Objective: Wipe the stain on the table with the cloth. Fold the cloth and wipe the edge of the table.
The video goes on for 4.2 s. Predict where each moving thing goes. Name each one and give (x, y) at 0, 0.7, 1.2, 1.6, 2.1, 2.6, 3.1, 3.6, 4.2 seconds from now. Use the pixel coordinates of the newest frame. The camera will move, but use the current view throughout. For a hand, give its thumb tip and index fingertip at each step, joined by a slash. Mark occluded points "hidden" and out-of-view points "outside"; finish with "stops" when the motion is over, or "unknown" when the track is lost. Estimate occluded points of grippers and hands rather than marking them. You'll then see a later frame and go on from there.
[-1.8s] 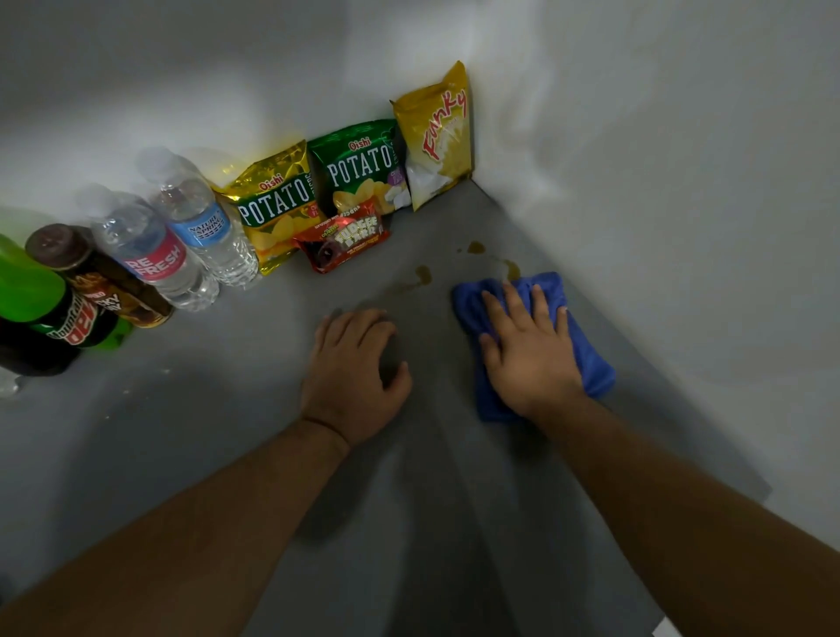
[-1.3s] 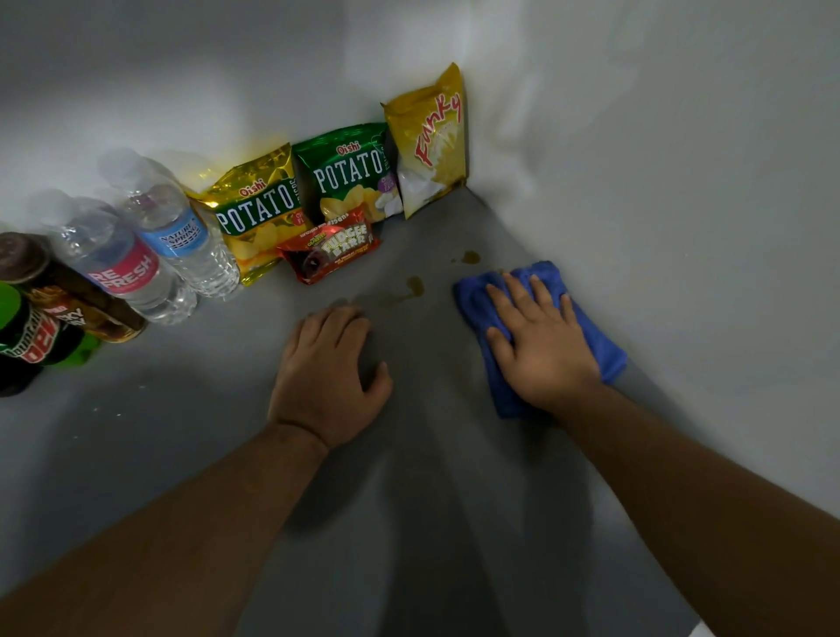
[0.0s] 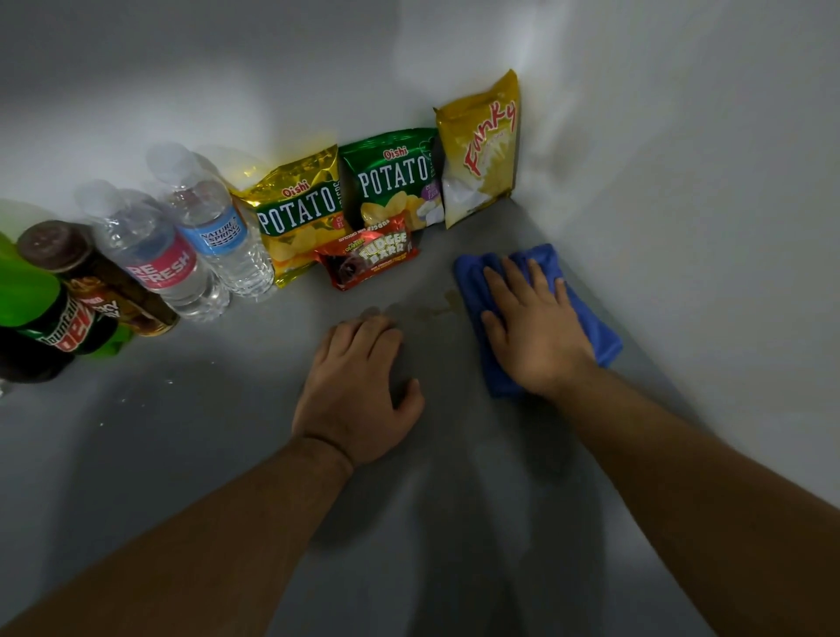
blue cloth: (532, 319) (505, 335) (468, 366) (477, 355) (443, 404) (380, 422) (364, 576) outside outside
left hand: (413, 381)/(393, 339) (413, 378)/(393, 339) (375, 387)/(373, 355) (288, 452)/(284, 415) (219, 484)/(220, 450) (216, 502)/(220, 465) (203, 507)/(213, 466) outside/(235, 624) outside
right hand: (487, 309)/(490, 268) (470, 335)/(455, 294) (424, 364)/(413, 318) (433, 346)/(432, 302) (395, 400)/(389, 351) (347, 434)/(327, 390) (311, 595)/(298, 518) outside outside

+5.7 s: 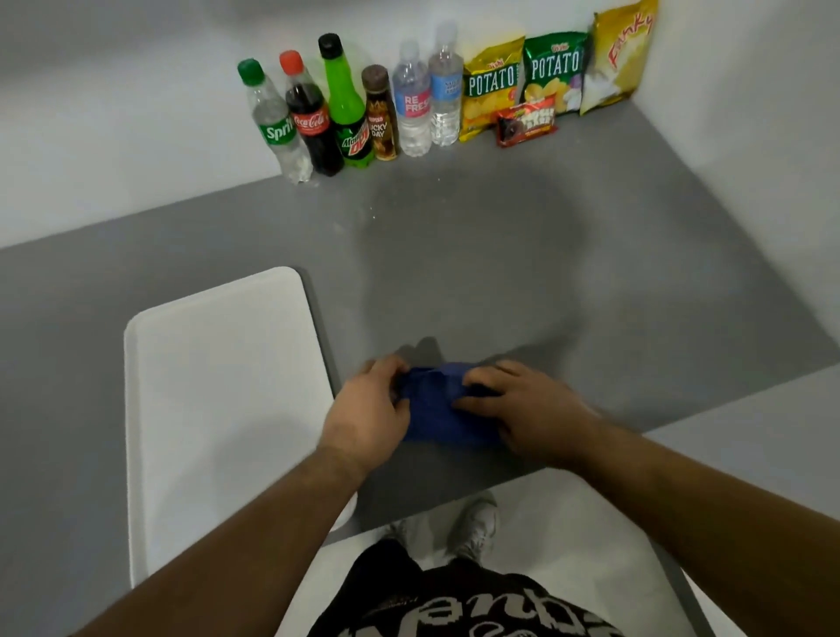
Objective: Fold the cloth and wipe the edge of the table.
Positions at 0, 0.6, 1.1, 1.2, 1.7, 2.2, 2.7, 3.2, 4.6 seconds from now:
blue cloth: (450, 403) (394, 402) (365, 259) (364, 239) (427, 201) (544, 185) (598, 153) (635, 158) (714, 364)
left hand: (402, 398)/(407, 371) (321, 328)/(332, 310) (317, 268)/(323, 243) (313, 260)/(318, 236) (371, 246)/(377, 216) (452, 240)/(460, 214) (505, 233)/(512, 208) (528, 227)/(522, 208) (504, 323)/(508, 305)
right hand: (496, 427)/(459, 402) (395, 468)/(391, 419) (345, 277)/(350, 241) (341, 254)/(351, 220) (413, 201)/(410, 172) (536, 180)/(534, 152) (586, 142)/(591, 120) (622, 145)/(633, 125) (696, 355)/(712, 324)

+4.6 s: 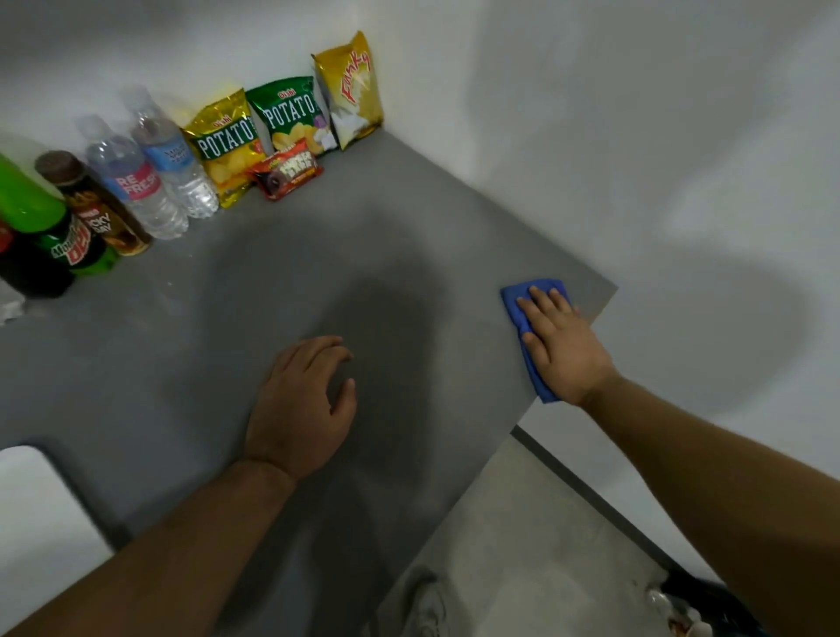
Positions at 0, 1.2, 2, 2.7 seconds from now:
blue cloth: (542, 335) (258, 618) (299, 633) outside
left hand: (346, 387)/(344, 365) outside/(179, 592) (227, 624)/(222, 601) outside
right hand: (527, 334)/(526, 301) outside/(221, 567) outside outside

